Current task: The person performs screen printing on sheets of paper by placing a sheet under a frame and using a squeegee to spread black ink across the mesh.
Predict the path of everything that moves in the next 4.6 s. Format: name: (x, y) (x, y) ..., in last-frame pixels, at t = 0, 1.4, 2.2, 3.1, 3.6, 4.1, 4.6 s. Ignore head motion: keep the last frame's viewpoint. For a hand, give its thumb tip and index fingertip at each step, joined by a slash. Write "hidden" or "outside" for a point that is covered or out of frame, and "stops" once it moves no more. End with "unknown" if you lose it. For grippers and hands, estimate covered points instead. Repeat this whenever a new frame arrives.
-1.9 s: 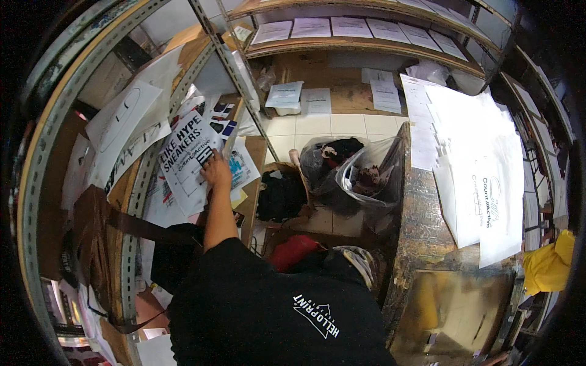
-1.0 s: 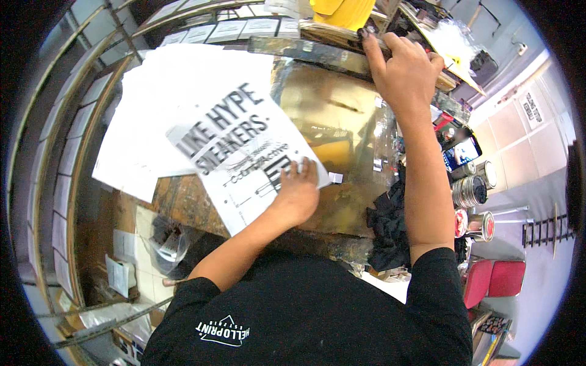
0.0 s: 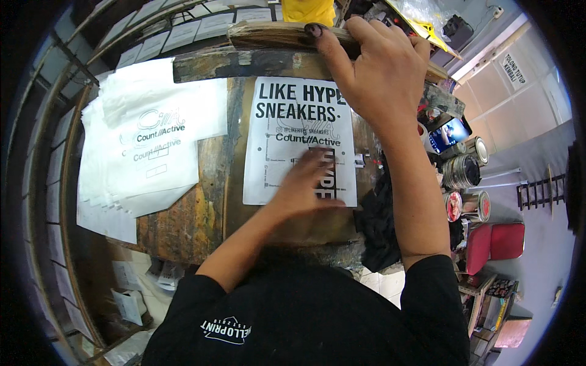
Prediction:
LIKE HYPE SNEAKERS printed sheet: (299, 140) hidden hidden (284, 197) (284, 197) (314, 138) (311, 137)
screen printing frame: (266, 64) (301, 122) (301, 125) (302, 122) (289, 97) (281, 90) (291, 87)
wooden squeegee: (316, 38) (309, 135) (307, 170) (313, 166) (318, 68) stops
left hand: (335, 198)/(324, 159) (258, 203)/(223, 165) (257, 206)/(227, 172) (254, 188)/(218, 157) (292, 176)/(258, 160) (302, 197)/(302, 181) (266, 187)/(276, 172)
right hand: (315, 40)/(345, 30) (320, 143)/(316, 133) (318, 177)/(313, 163) (309, 178)/(322, 160) (317, 76)/(349, 71) (321, 70)/(351, 68) (320, 70)/(349, 66)

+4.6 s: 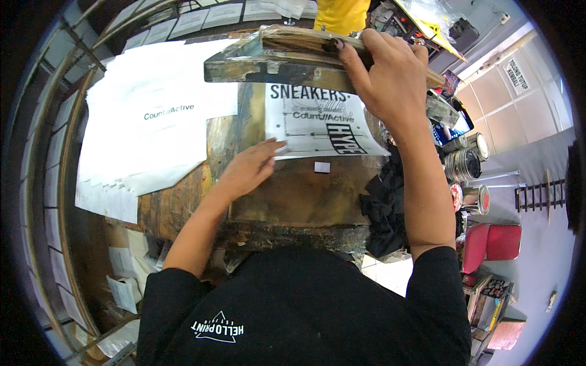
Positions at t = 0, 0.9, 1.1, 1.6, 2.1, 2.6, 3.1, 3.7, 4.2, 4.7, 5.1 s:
LIKE HYPE SNEAKERS printed sheet: (320, 117) (303, 175) (303, 175) (303, 175) (303, 175) (303, 175) (303, 175) (303, 175) (308, 153) (309, 167) (300, 207)
screen printing frame: (307, 66) (304, 79) (314, 89) (310, 107) (310, 108) (310, 107) (312, 106) (313, 86) (302, 85) (307, 84) (317, 86)
wooden squeegee: (334, 46) (332, 56) (328, 113) (322, 122) (316, 143) (315, 142) (315, 125) (327, 96) (329, 60) (334, 61) (335, 81)
left hand: (272, 169)/(283, 154) (242, 144)/(213, 100) (261, 147)/(233, 111) (262, 187)/(230, 148) (264, 186)/(232, 147) (260, 189)/(233, 154) (261, 187)/(231, 152) (257, 139)/(221, 108) (268, 213)/(276, 196) (263, 233)/(271, 225) (247, 169)/(216, 118)
right hand: (335, 50)/(362, 50) (329, 69)/(358, 65) (326, 127)/(340, 114) (332, 136)/(329, 121) (328, 151)/(324, 137) (328, 146)/(322, 138) (325, 129)/(320, 122) (324, 109)/(349, 100) (330, 61)/(355, 56) (330, 63)/(356, 59) (325, 91)/(351, 84)

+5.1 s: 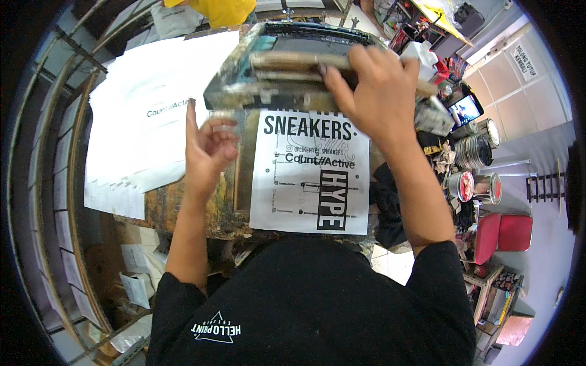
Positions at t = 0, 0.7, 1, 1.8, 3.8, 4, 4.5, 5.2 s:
screen printing frame: (316, 71) (313, 95) (311, 100) (316, 89) (312, 95) (312, 96) (311, 97) (311, 101)
wooden squeegee: (334, 65) (322, 125) (318, 130) (328, 135) (323, 97) (323, 93) (318, 108) (319, 140)
left hand: (249, 159)/(217, 110) (268, 177)/(237, 142) (266, 180)/(236, 144) (264, 154)/(226, 122) (267, 174)/(234, 137) (268, 174)/(236, 136) (268, 174)/(236, 138) (265, 175)/(239, 142)
right hand: (324, 76)/(352, 68) (331, 140)/(329, 122) (331, 134)/(325, 129) (319, 144)/(336, 129) (336, 109)/(330, 98) (332, 107)/(329, 91) (330, 115)/(325, 107) (329, 142)/(323, 136)

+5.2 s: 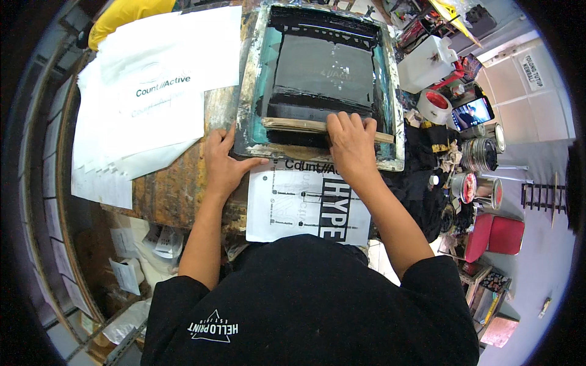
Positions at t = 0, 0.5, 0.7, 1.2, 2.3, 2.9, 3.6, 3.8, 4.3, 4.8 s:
LIKE HYPE SNEAKERS printed sheet: (308, 199) (308, 199) (308, 199) (320, 157) (160, 318) outside hidden hidden hidden hidden
screen printing frame: (320, 84) (330, 76) (328, 61) (324, 46) (335, 4) (302, 22) (298, 13) (300, 19) (302, 25) (338, 8)
wooden squeegee: (326, 127) (331, 130) (348, 51) (355, 14) hidden (349, 8) (339, 11) (345, 3) outside outside
white Count//Active sheet: (163, 91) (163, 91) (163, 91) (163, 91) (163, 91) (163, 91) (148, 93) (156, 92) (229, 84) (322, 80)
left hand: (263, 162)/(236, 124) (263, 142)/(227, 109) (247, 96)/(201, 61) (272, 166)/(245, 130) (169, 355)/(163, 353) outside (201, 114)/(189, 94) (202, 120)/(194, 103) (269, 117)/(268, 100) (359, 126)/(362, 108)
right hand: (336, 131)/(331, 124) (320, 145)/(338, 127) (341, 63)/(371, 56) (360, 18)/(393, 31) (379, 18)/(402, 3) (368, 30)/(384, 19) (362, 22)/(391, 23) (365, 13)/(395, 18) (350, 5)/(386, 9) outside/(401, 2)

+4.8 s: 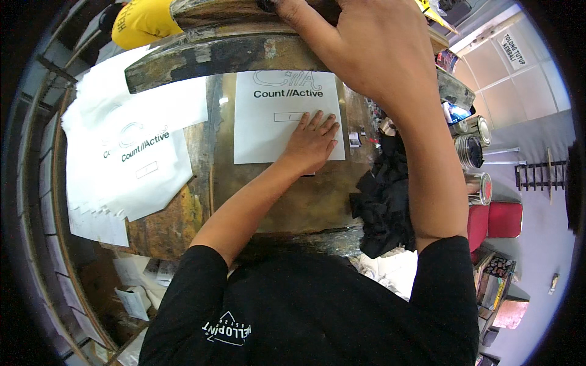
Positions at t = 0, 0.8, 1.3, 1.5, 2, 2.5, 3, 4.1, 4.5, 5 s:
screen printing frame: (266, 50) (267, 77) (290, 105) (289, 105) (287, 104) (289, 102) (269, 87) (247, 43) (257, 57) (257, 44)
wooden squeegee: (261, 9) (283, 34) (296, 131) (295, 138) (296, 145) (296, 116) (300, 62) (301, 4) (311, 18) (302, 6)
white Count//Active sheet: (288, 102) (287, 143) (287, 143) (287, 143) (287, 143) (287, 143) (287, 143) (166, 120) (94, 176) (91, 180)
left hand: (333, 142)/(335, 123) (194, 133)/(165, 106) (244, 191)/(209, 158) (246, 192)/(210, 159) (245, 198)/(209, 159) (244, 192)/(208, 156) (171, 117)/(148, 92) (117, 120)/(116, 117) (65, 195)/(63, 196) (188, 171)/(179, 152)
right hand: outside/(340, 20) (286, 39)/(330, 41) (314, 138)/(304, 128) (313, 144)/(304, 133) (310, 149)/(304, 141) (313, 124)/(304, 114) (295, 73)/(336, 62) (329, 9)/outside (337, 18)/(363, 7) (319, 12)/(352, 9)

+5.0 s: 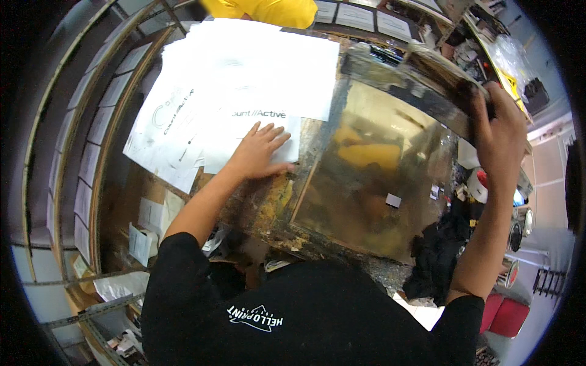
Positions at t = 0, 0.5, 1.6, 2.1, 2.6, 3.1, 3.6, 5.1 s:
screen printing frame: (417, 87) (412, 104) (438, 99) (434, 99) (415, 138) (404, 140) (400, 141) (429, 93)
wooden squeegee: (458, 78) (454, 96) (447, 77) (448, 76) (412, 169) (410, 152) (397, 159) (457, 76)
white Count//Active sheet: (256, 119) (298, 140) (403, 144) (405, 145) hidden hidden hidden (393, 144)
left hand: (288, 156)/(285, 136) (314, 155)/(310, 143) (413, 164)/(413, 140) (385, 187)/(385, 157) (346, 188)/(326, 142) (330, 201)/(314, 153) (327, 202)/(312, 158) (369, 88)/(369, 75)
right hand: (471, 92)/(485, 96) (461, 98)/(479, 98) (469, 72)/(482, 101) (469, 76)/(481, 106) (413, 181)/(421, 170) (417, 162)/(416, 153) (403, 164)/(402, 158) (471, 82)/(486, 106)

